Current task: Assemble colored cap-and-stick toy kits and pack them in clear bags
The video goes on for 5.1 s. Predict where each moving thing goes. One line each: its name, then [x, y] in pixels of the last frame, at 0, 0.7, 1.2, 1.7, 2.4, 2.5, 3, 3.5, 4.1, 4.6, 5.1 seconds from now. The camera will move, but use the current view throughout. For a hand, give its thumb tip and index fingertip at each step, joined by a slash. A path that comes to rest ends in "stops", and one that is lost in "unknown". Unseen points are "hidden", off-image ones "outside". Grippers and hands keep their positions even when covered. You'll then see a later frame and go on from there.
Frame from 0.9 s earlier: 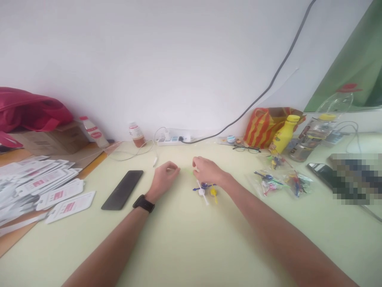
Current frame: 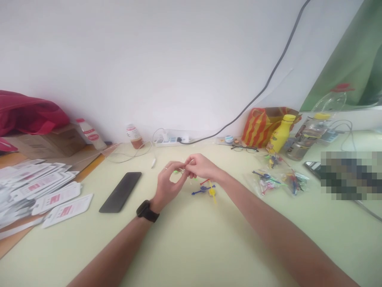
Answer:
white toy stick: [189, 164] [194, 168] [194, 170] [194, 172] [194, 172] [194, 172] hidden hidden hidden hidden hidden
blue toy cap: [204, 189] [204, 189] [204, 189] [209, 182] [214, 179] [210, 178] [184, 167] [185, 170] [176, 180] [175, 177] [174, 176]
blue toy stick: [201, 191] [201, 191] [201, 191] [207, 184] [211, 179] [208, 178] [185, 169] [187, 167] [196, 176] stops
red cap-and-stick toy: [206, 182] [206, 182] [206, 182] [206, 182] [206, 182] [206, 182] [206, 182] [206, 182] [206, 182] [207, 166] [187, 165]
left hand: [188, 173]/[187, 167] [186, 176]/[185, 175] [182, 172]/[184, 167] [180, 169]/[182, 168] [183, 172]/[185, 171] [183, 172]/[185, 170] [185, 171]/[187, 163] [186, 174]/[188, 171] [178, 181]/[186, 171] [184, 175]/[186, 161] [186, 170]/[188, 166]
right hand: [186, 171]/[186, 169] [196, 171]/[192, 167] [201, 185]/[201, 185] [210, 182]/[206, 182] [220, 181]/[217, 178] [214, 179]/[212, 177] [183, 167]/[185, 164] [186, 170]/[185, 169] [216, 171]/[210, 169] [209, 167]/[209, 168] [187, 167]/[187, 170]

